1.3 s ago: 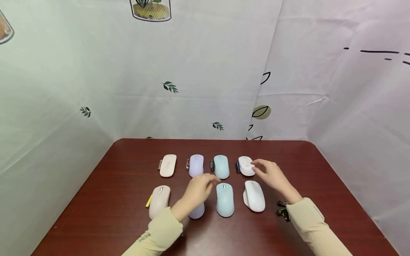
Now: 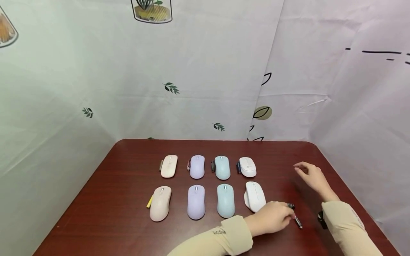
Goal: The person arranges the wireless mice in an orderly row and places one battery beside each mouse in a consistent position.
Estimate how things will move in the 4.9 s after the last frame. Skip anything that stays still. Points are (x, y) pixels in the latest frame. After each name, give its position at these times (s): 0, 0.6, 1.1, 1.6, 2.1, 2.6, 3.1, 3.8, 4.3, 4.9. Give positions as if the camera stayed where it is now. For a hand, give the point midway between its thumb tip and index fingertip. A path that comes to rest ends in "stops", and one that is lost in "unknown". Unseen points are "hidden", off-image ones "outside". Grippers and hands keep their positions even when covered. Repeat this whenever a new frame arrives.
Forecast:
black and silver battery: (297, 221) hidden hidden hidden hidden hidden (264, 206) (231, 197) (212, 196) (194, 193)
left hand: (292, 222) (306, 235) (298, 236) (295, 236) (294, 217) (278, 212) (265, 214) (232, 203) (213, 201) (194, 197)
right hand: (295, 169) (297, 173) (294, 173) (291, 174) (284, 174) (280, 173) (270, 172) (255, 177) (245, 180) (231, 186)

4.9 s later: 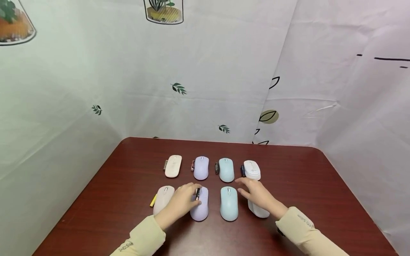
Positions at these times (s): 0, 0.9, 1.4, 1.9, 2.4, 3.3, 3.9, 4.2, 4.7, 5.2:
black and silver battery: (198, 193) (183, 194) (186, 195) (187, 195) (188, 198) stops
left hand: (198, 198) (182, 199) (185, 201) (186, 202) (187, 203) (185, 201) (186, 202) (192, 203) (211, 198) (233, 198)
right hand: (235, 188) (197, 199) (195, 202) (194, 203) (195, 204) (194, 204) (202, 198) (209, 188) (229, 180) (251, 176)

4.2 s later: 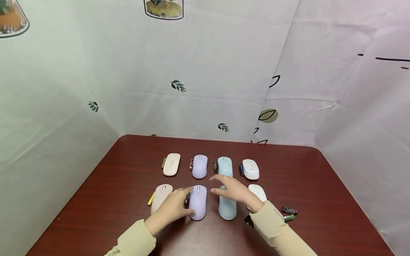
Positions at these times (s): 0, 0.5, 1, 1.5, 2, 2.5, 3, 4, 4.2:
left hand: (190, 202) (210, 197) (232, 197) (254, 204) (272, 216) (288, 236) (294, 245) (290, 243) unknown
right hand: (208, 187) (228, 180) (250, 176) (268, 174) (279, 175) (293, 174) (295, 174) (291, 175) (290, 175)

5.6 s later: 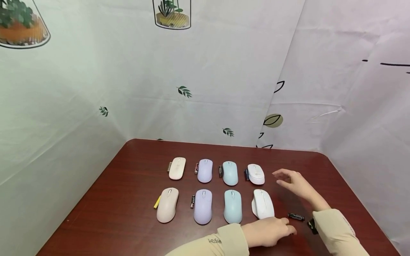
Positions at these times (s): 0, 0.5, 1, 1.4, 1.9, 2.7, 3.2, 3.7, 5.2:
green and black battery: hidden (271, 234) (258, 223) (250, 222) (232, 211) (221, 201) (223, 203) (223, 203) hidden
left hand: (288, 242) (271, 245) (258, 234) (249, 231) (232, 215) (219, 208) (219, 210) (219, 212) (264, 209)
right hand: (274, 179) (271, 182) (261, 187) (249, 193) (236, 198) (229, 206) (229, 208) (229, 208) (274, 173)

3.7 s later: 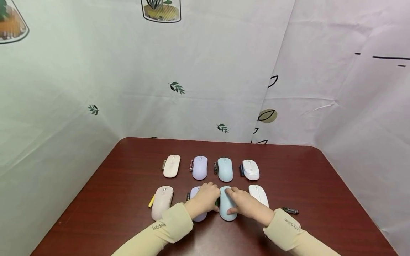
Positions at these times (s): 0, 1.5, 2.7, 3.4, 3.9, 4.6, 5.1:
black battery: (290, 210) (290, 210) hidden hidden hidden hidden (251, 196)
left hand: (215, 209) (259, 205) (298, 230) unknown
right hand: (224, 205) (268, 169) (299, 167) (287, 168) (279, 169) (270, 176) (259, 193)

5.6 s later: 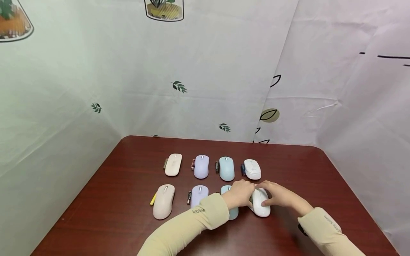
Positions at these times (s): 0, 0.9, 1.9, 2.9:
black battery: (250, 201) (245, 211) (248, 209) (247, 207)

